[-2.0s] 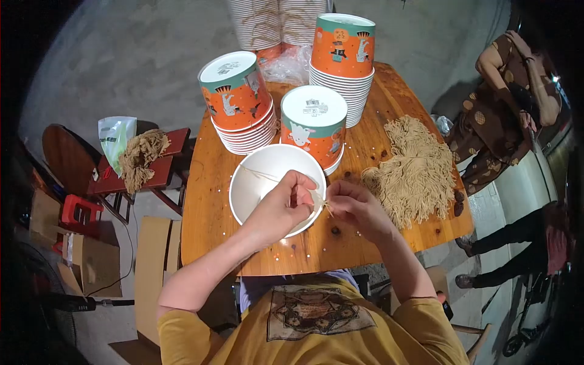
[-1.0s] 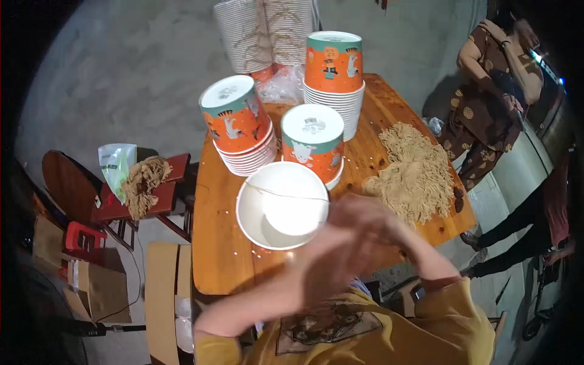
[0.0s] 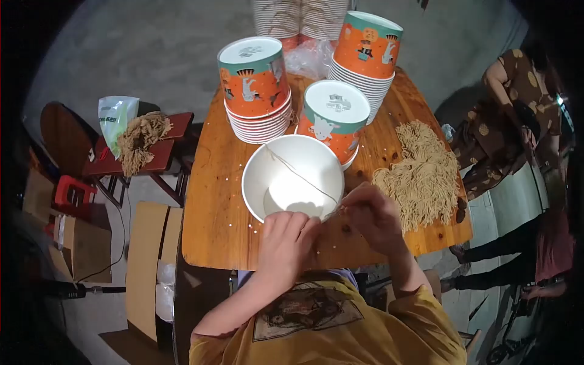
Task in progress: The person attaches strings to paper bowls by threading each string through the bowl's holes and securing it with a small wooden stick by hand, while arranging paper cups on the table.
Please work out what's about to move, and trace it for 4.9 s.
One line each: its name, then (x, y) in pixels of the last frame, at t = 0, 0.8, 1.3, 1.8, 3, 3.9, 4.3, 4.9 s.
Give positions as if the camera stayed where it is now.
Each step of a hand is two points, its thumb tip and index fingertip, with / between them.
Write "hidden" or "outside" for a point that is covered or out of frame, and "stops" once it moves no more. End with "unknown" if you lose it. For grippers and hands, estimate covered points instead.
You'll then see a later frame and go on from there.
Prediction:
orange and teal paper bucket: (293, 181) (289, 187) (242, 132) (254, 49) (253, 76) stops
orange and teal paper bucket: (332, 119) (332, 119) (332, 119) (332, 119) (329, 128) (326, 125) (336, 100) (319, 182)
left hand: (308, 238)/(310, 223) (303, 234)/(298, 229) (207, 75)/(213, 70) (200, 44)/(222, 38) outside unknown
right hand: (346, 211)/(345, 204) (331, 200)/(327, 191) (329, 93)/(305, 73) (294, 7)/(283, 18) (327, 123)/(336, 117) (345, 116)/(355, 106) (353, 102)/(366, 93) (385, 210)/(382, 208)

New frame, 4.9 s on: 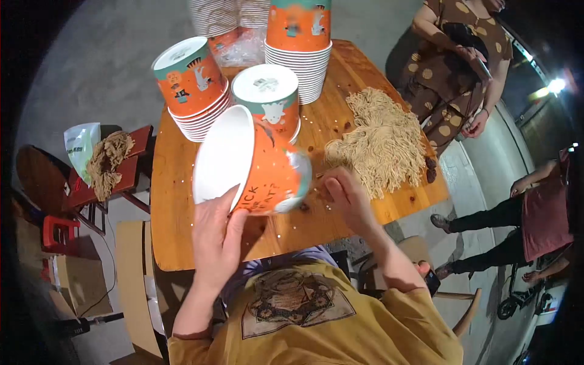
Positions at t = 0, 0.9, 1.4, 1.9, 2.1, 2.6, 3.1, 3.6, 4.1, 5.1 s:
orange and teal paper bucket: (251, 162) (227, 158) (226, 159) (220, 164) (220, 164) (223, 160) (176, 195) (171, 195) (173, 194) (201, 188)
tan twine string: hidden (332, 169) (315, 187) (286, 217) (299, 211) (301, 166) (216, 185) (200, 189) (201, 193) (239, 172)
left hand: (242, 214)/(239, 190) (244, 201)/(252, 184) (243, 202)/(250, 184) (234, 253)/(227, 233) (242, 238)/(240, 231) (277, 150)/(256, 142) (182, 208)/(181, 180) (182, 213)/(181, 183) (186, 206)/(195, 186) (218, 156)/(223, 160)
right hand: (334, 179)/(332, 179) (353, 173)/(350, 168) (299, 199)/(293, 194) (231, 239)/(234, 228) (247, 234)/(249, 227) (300, 163)/(299, 161) (213, 194)/(211, 183) (203, 197)/(201, 190) (208, 196)/(209, 190) (255, 183)/(252, 169)

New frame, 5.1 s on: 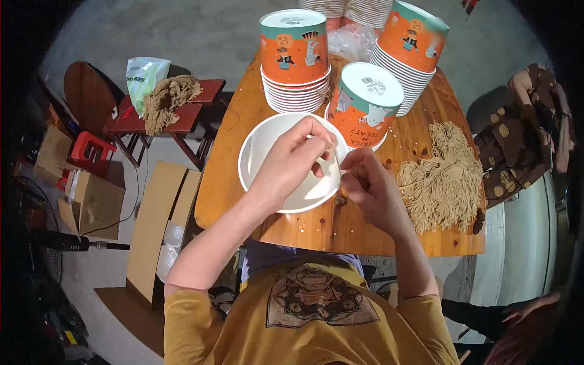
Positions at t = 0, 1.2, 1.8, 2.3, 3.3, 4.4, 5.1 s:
orange and teal paper bucket: (292, 162) (299, 167) (303, 166) stops
tan twine string: (338, 162) (350, 169) (356, 181) (352, 183) (354, 181) stops
left hand: (326, 139)/(328, 144) (350, 180)/(350, 181) (353, 174)/(353, 175) (350, 178)/(353, 172) (350, 184)/(355, 164) (346, 185)/(345, 179) (352, 185)/(353, 161)
right hand: (347, 178)/(349, 164) (351, 157)/(347, 150) (354, 192)/(362, 185) (354, 195)/(358, 184) (364, 182)/(369, 175) stops

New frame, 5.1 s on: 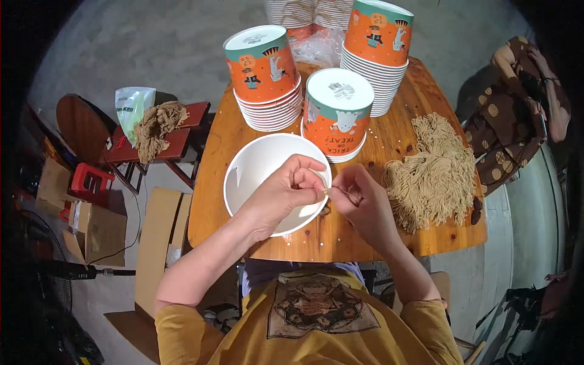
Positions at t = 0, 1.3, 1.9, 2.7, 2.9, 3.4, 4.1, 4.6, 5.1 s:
tan twine string: (328, 191) (329, 194) (329, 197) (337, 198) (335, 198) (336, 201) (335, 211) stops
left hand: (323, 195)/(323, 171) (323, 202)/(327, 179) (318, 196)/(320, 194) stops
right hand: (334, 193)/(340, 186) (332, 189)/(333, 191) (337, 192)/(337, 195) (329, 206)/(335, 187) (332, 203)/(336, 189) (338, 207)/(343, 198) (346, 229)/(355, 200) (335, 222)/(344, 209) (341, 219)/(348, 221)

